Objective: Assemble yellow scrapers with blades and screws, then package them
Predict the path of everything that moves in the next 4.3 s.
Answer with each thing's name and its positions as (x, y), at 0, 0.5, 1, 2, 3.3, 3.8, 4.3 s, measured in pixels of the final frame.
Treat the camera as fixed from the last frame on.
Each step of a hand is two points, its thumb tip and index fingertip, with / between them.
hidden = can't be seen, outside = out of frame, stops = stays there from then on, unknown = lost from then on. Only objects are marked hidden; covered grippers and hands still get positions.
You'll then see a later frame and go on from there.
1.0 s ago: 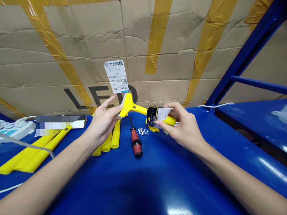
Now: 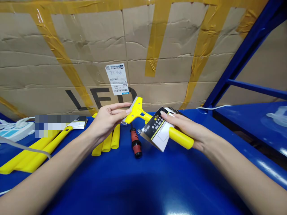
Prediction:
yellow scraper with blade: (156, 124) (162, 136) (162, 148) (116, 123) (54, 139) (52, 139) (50, 139)
black and white packaging card: (158, 129) (152, 131) (150, 122) (137, 112) (64, 123) (61, 120) (61, 120)
left hand: (134, 112)/(132, 105) (138, 116)/(137, 110) (139, 109)/(145, 114) (128, 126)/(127, 118) (66, 136)/(71, 137) (91, 127)/(92, 129) (101, 128)/(97, 127)
right hand: (158, 115)/(155, 122) (153, 126)/(155, 116) (150, 120)/(153, 115) (140, 110)/(143, 107) (77, 118)/(74, 117) (109, 117)/(107, 119) (114, 128)/(116, 125)

